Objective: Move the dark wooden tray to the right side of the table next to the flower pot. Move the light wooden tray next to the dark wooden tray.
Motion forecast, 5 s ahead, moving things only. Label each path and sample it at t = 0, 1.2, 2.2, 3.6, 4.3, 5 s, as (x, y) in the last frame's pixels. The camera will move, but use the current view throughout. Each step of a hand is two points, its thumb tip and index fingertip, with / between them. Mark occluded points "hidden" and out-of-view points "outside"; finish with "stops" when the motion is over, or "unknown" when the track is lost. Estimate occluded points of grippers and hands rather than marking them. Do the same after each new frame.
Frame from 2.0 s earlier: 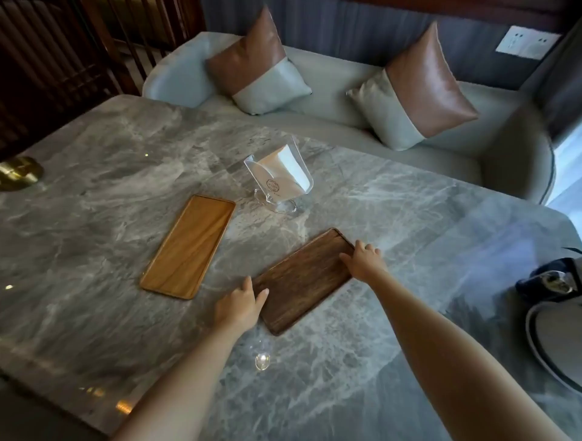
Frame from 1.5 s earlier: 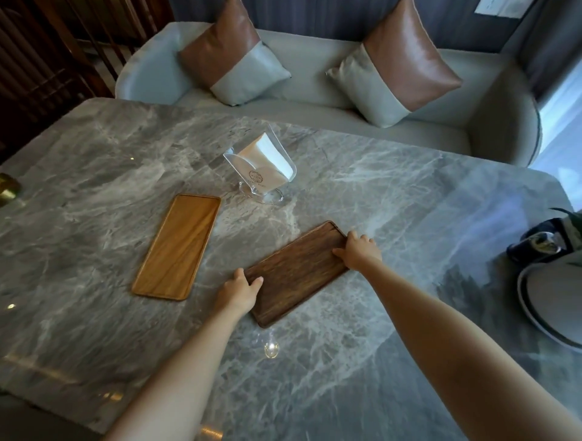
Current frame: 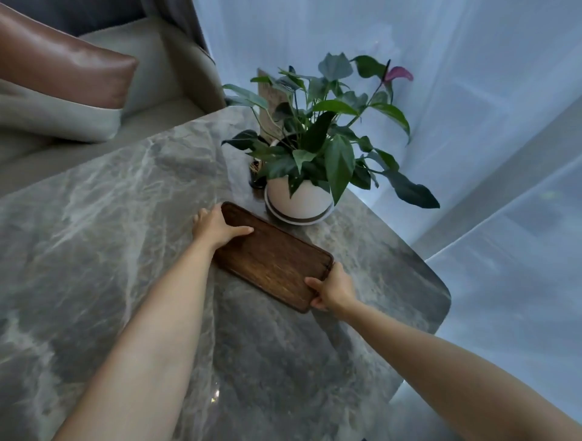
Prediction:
dark wooden tray: (272, 257) (256, 237) stops
light wooden tray: outside outside outside outside (11, 435) (202, 320)
left hand: (253, 226)/(218, 203) (227, 228)/(214, 199) outside outside outside (177, 285)/(150, 251)
right hand: (309, 277)/(321, 274) (267, 267)/(285, 265) outside outside (109, 389)/(116, 388) (258, 346)/(251, 376)

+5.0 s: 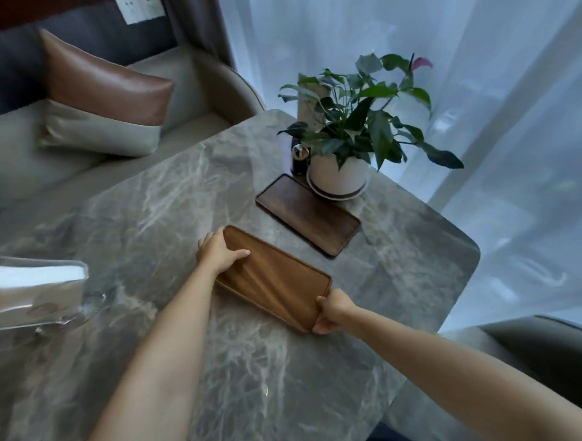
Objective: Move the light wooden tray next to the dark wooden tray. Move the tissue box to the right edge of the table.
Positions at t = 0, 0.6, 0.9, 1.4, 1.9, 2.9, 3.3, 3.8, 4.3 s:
light wooden tray: (271, 278) (276, 257) (274, 249) (274, 248) (263, 239) stops
clear acrylic tissue box: (38, 295) (38, 295) (38, 295) (38, 295) (38, 295) (38, 295) (72, 291) (148, 314) (243, 314)
left hand: (249, 250)/(222, 227) (263, 229)/(238, 212) (265, 223)/(238, 201) (268, 220)/(242, 194) (175, 236)/(141, 202) (29, 317)/outside (41, 323)/(7, 296) (114, 351)/(92, 312) (220, 350)/(201, 300)
right hand: (319, 296)/(318, 317) (316, 278)/(313, 297) (309, 272)/(308, 289) (307, 265)/(314, 280) (208, 238)/(221, 216) (45, 313)/(26, 249) (69, 302)/(56, 254) (149, 336)/(148, 286) (257, 341)/(259, 287)

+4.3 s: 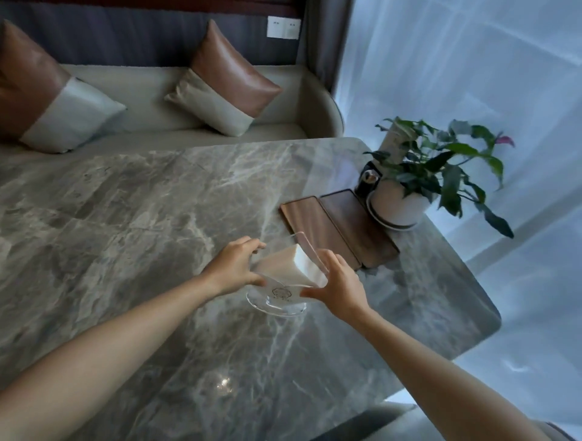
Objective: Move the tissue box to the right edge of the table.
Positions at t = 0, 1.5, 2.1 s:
clear acrylic tissue box: (286, 272) (489, 279) (494, 278)
left hand: (267, 283)/(265, 244) (483, 269)/(496, 245) (494, 260)/(499, 238)
right hand: (298, 289)/(312, 252) (513, 292)/(543, 278) (523, 286)/(555, 276)

